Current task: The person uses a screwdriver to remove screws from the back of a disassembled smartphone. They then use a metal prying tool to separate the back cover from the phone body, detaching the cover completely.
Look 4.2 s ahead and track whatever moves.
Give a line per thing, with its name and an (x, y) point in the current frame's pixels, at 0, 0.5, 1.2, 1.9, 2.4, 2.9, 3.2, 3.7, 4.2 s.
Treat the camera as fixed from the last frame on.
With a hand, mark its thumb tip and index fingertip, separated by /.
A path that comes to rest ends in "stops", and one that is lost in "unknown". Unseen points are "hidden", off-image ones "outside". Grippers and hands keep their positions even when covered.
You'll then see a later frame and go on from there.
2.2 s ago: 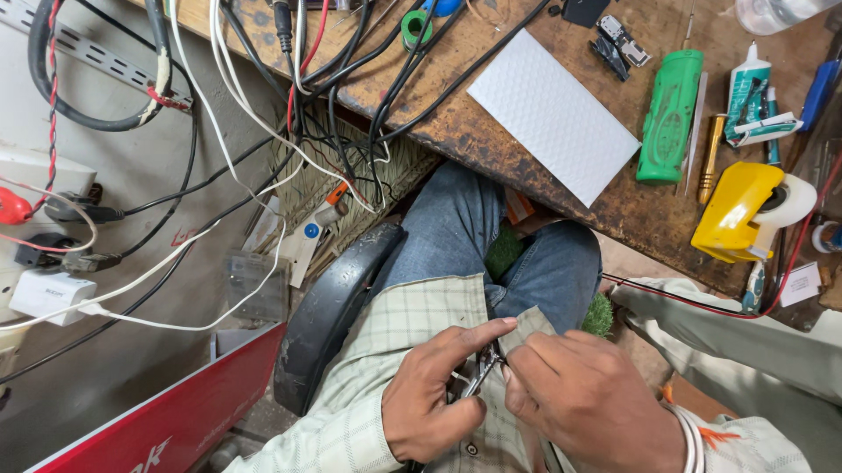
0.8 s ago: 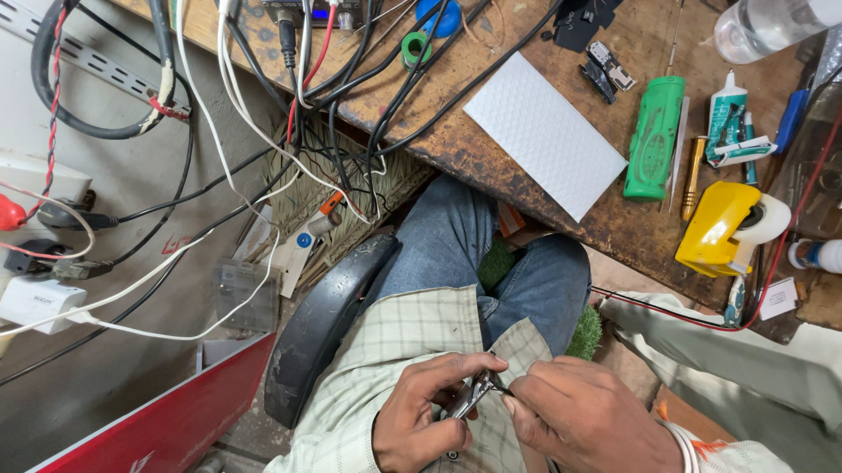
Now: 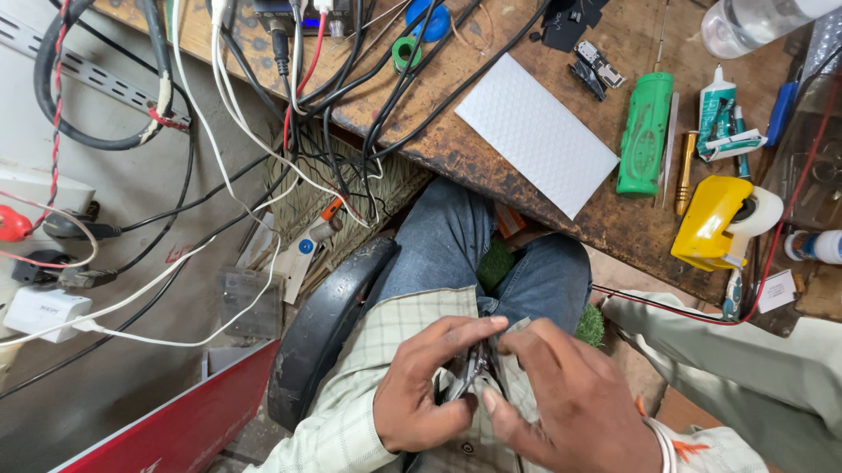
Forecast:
smartphone body frame: (466, 376) (419, 369) (422, 339) (303, 290) (297, 345) (327, 342) (309, 340) (266, 312) (333, 271)
cracked phone glass panel: (492, 376) (485, 376) (526, 364) (628, 370) (600, 325) (585, 314) (534, 313) (518, 291) (553, 343)
copper-backed flexible display sheet: hidden hidden hidden (333, 287) (338, 339) (354, 378) (334, 371) (297, 350) (354, 311)
left hand: (457, 402)/(494, 321) (426, 374)/(452, 281) (416, 371)/(444, 305) (340, 319)/(330, 246) (286, 333)/(311, 235) (267, 360)/(360, 259) (249, 354)/(335, 253) (212, 344)/(264, 249) (284, 282)/(338, 218)
right hand: (500, 402)/(517, 346) (497, 445)/(541, 324) (536, 421)/(583, 335) (578, 402)/(646, 348) (587, 380)/(677, 321) (572, 358)/(631, 291) (588, 326)/(517, 298) (520, 318)/(512, 298) (584, 363)/(573, 336)

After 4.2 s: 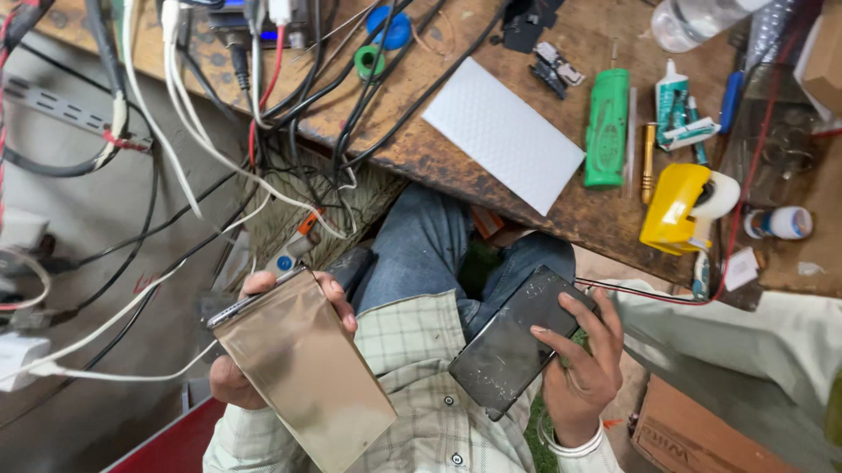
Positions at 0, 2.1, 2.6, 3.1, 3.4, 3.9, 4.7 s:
smartphone body frame: (274, 335) hidden hidden (464, 326) (422, 294) (405, 273) (353, 243)
cracked phone glass panel: (521, 342) outside outside hidden hidden hidden hidden
copper-backed flexible display sheet: (307, 371) hidden hidden (480, 355) (439, 325) (431, 309) (372, 287)
right hand: (557, 349)/(539, 328) outside outside (631, 465)/(613, 457) (504, 306)/(503, 283) (448, 271)/(436, 275) (394, 247)/(398, 241)

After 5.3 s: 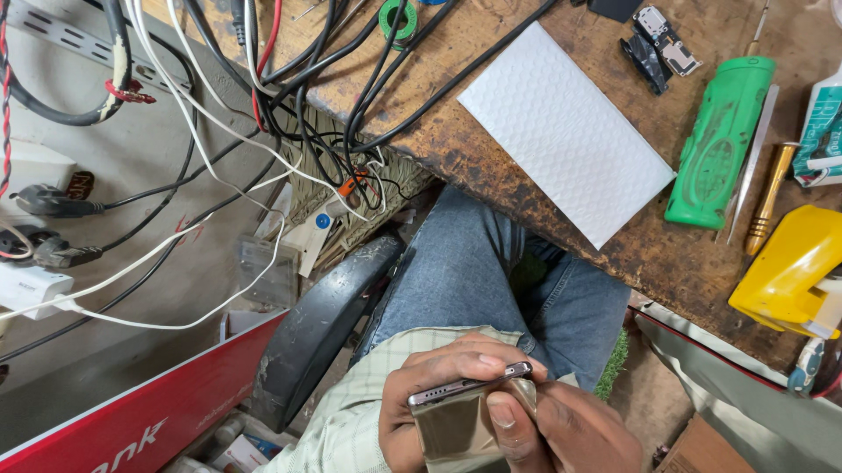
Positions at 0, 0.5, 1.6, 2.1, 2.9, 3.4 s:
smartphone body frame: (468, 407) (469, 375) (430, 373) (440, 370) (423, 373) (418, 371)
copper-backed flexible display sheet: (474, 440) (453, 428) outside outside (686, 308) (666, 298)
left hand: (492, 415)/(492, 359) (460, 401)/(480, 340) (419, 379)/(438, 284) (410, 364)/(443, 265) (394, 351)/(440, 260) (393, 347)/(434, 262)
right hand: (506, 396)/(512, 382) (478, 411)/(490, 390) (427, 472)/(431, 444) (513, 467)/(508, 458) (620, 414)/(600, 405) (597, 382)/(584, 379)

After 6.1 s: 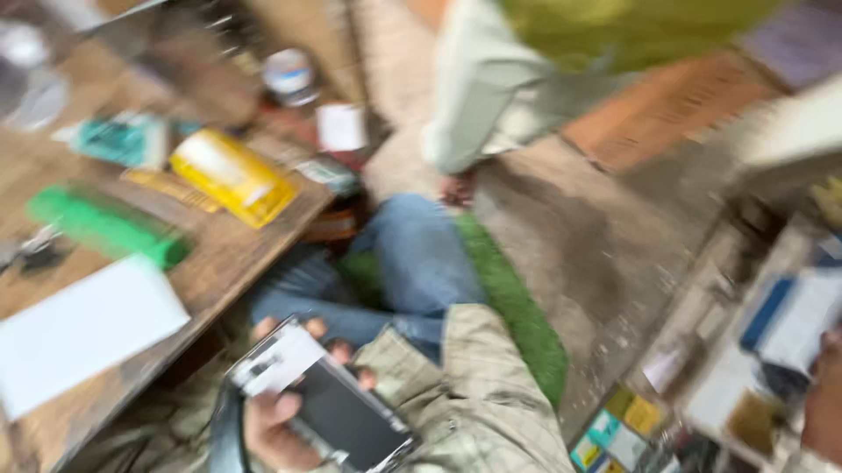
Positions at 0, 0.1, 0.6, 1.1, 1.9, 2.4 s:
smartphone body frame: (322, 398) (319, 389) (164, 471) (98, 422) (216, 352) (84, 392)
left hand: (278, 400)/(264, 314) (278, 398)/(255, 308) outside outside (153, 385)/(202, 307) (96, 466)/(97, 356)
right hand: (800, 352)/(839, 345) (643, 309)/(663, 282) (249, 453)/(255, 351) (145, 397)/(155, 289) (168, 361)/(103, 293) (111, 428)/(104, 399)

